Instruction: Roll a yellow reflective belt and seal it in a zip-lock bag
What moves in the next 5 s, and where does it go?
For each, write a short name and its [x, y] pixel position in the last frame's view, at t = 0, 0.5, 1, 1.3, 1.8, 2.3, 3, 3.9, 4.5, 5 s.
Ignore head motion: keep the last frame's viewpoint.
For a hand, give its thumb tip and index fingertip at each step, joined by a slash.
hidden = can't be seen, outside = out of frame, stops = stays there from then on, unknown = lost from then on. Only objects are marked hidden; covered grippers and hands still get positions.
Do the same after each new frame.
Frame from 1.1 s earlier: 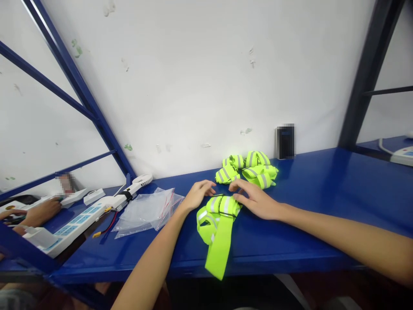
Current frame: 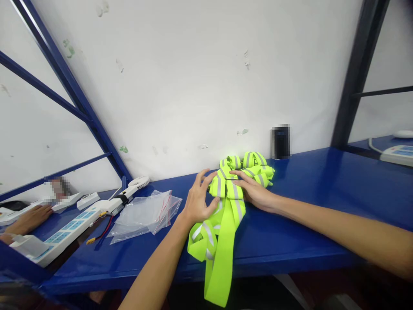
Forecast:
yellow reflective belt: [223, 211] [218, 220] [232, 221] [235, 222] [231, 226] [236, 226] [235, 228] [236, 230] [236, 231] [233, 226]
left hand: [220, 199]/[218, 175] [208, 181]/[206, 176] [215, 186]/[221, 189] [221, 197]/[214, 172] [214, 186]/[215, 195] [225, 202]/[221, 193] [226, 194]/[225, 191] [226, 193]/[228, 188] [230, 197]/[229, 188] [228, 197]/[229, 189]
right hand: [234, 181]/[228, 173] [231, 202]/[231, 192] [234, 184]/[237, 184] [233, 180]/[233, 179] [232, 191]/[231, 189] [231, 184]/[227, 186] [230, 193]/[228, 189] [230, 193]/[229, 192] [230, 195]/[226, 191] [229, 198]/[225, 187]

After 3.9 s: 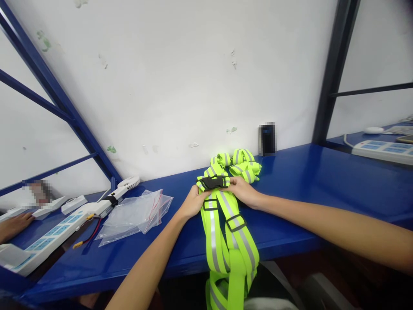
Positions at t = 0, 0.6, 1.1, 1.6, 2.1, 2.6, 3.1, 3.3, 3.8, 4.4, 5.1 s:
yellow reflective belt: [223, 224] [224, 224] [221, 220] [220, 218] [221, 220] [221, 215] [222, 210] [225, 212] [221, 211] [222, 211] [217, 215]
left hand: [214, 189]/[216, 184] [218, 193]/[218, 185] [216, 193]/[217, 185] [216, 192]/[218, 186] [217, 190]/[217, 181] [214, 189]/[209, 179] [213, 187]/[209, 175] [205, 180]/[211, 179] [208, 184]/[201, 169] [210, 186]/[202, 173] [205, 186]/[206, 179]
right hand: [218, 189]/[218, 188] [218, 191]/[215, 187] [217, 194]/[214, 184] [218, 199]/[214, 181] [217, 190]/[214, 178] [218, 185]/[215, 175] [221, 181]/[218, 173] [223, 180]/[217, 176] [225, 186]/[217, 163] [220, 184]/[215, 178] [220, 183]/[214, 174]

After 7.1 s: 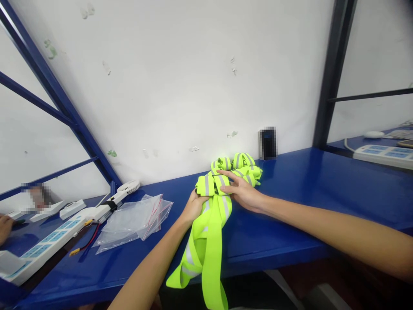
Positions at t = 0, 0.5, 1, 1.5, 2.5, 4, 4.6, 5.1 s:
yellow reflective belt: [210, 215] [213, 214] [213, 212] [213, 209] [210, 207] [220, 195] [222, 188] [222, 190]
left hand: [212, 194]/[210, 183] [220, 198]/[221, 188] [216, 192]/[218, 185] [212, 188]/[209, 179] [206, 191]/[207, 184] [208, 185]/[213, 185] [216, 189]/[215, 179] [221, 196]/[219, 182]
right hand: [221, 189]/[217, 170] [221, 189]/[220, 169] [220, 188]/[221, 169] [220, 187]/[221, 172] [221, 185]/[217, 179] [226, 177]/[226, 166] [228, 174]/[232, 163] [225, 178]/[230, 165]

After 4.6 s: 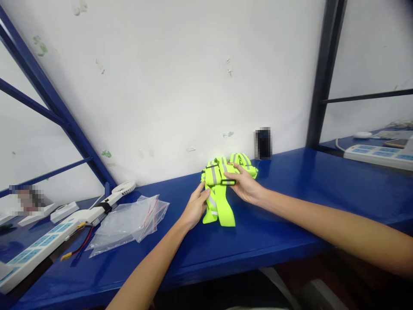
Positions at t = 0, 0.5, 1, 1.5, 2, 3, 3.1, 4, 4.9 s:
yellow reflective belt: [218, 188] [218, 190] [213, 192] [215, 194] [213, 193] [215, 188] [216, 184] [212, 189] [212, 200]
left hand: [211, 189]/[211, 179] [217, 196]/[215, 182] [215, 195]/[210, 184] [217, 199]/[212, 187] [213, 195]/[210, 182] [220, 203]/[216, 190] [221, 204]/[217, 191] [215, 193]/[193, 174] [209, 191]/[208, 184]
right hand: [224, 174]/[228, 163] [221, 178]/[225, 165] [216, 187]/[217, 166] [217, 193]/[216, 179] [216, 193]/[213, 184] [216, 187]/[218, 177] [217, 183]/[221, 172] [226, 190]/[211, 177] [219, 203]/[208, 190]

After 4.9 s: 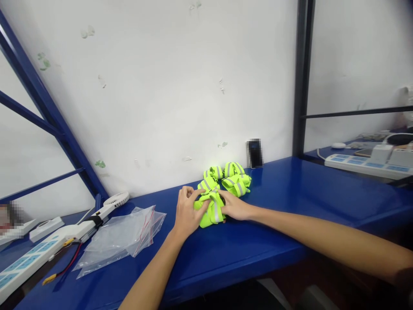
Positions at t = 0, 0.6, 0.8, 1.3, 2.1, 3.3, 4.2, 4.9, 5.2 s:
clear zip-lock bag: [123, 234] [123, 234] [123, 234] [123, 234] [123, 234] [123, 234] [145, 213] [182, 212] [175, 203]
left hand: [207, 200]/[206, 192] [201, 195]/[199, 206] [201, 194]/[199, 207] [203, 194]/[204, 200] [196, 192]/[202, 200] [207, 202]/[207, 200] [150, 199]/[145, 207] [198, 209]/[200, 213] [197, 204]/[197, 211]
right hand: [217, 211]/[206, 199] [214, 210]/[207, 204] [213, 203]/[211, 208] [215, 218]/[206, 194] [212, 222]/[197, 202] [214, 229]/[202, 218] [213, 222]/[201, 203] [212, 206]/[207, 191] [214, 211]/[205, 197]

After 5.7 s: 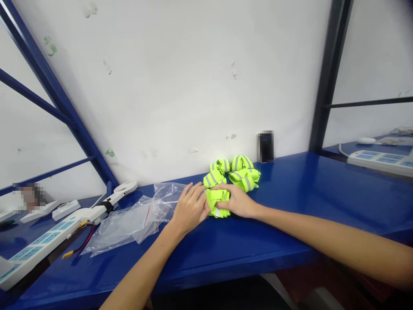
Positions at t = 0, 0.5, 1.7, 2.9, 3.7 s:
yellow reflective belt: [217, 202] [217, 200] [222, 195] [217, 199] [219, 195]
clear zip-lock bag: [173, 198] [173, 195] [187, 197] [179, 196] [181, 196]
left hand: [204, 201]/[207, 201] [209, 219]/[215, 194] [220, 211]/[220, 183] [218, 219]/[214, 182] [218, 209]/[218, 181]
right hand: [218, 205]/[210, 191] [219, 200]/[213, 185] [221, 189]/[220, 180] [218, 194]/[222, 188] [218, 191]/[221, 181]

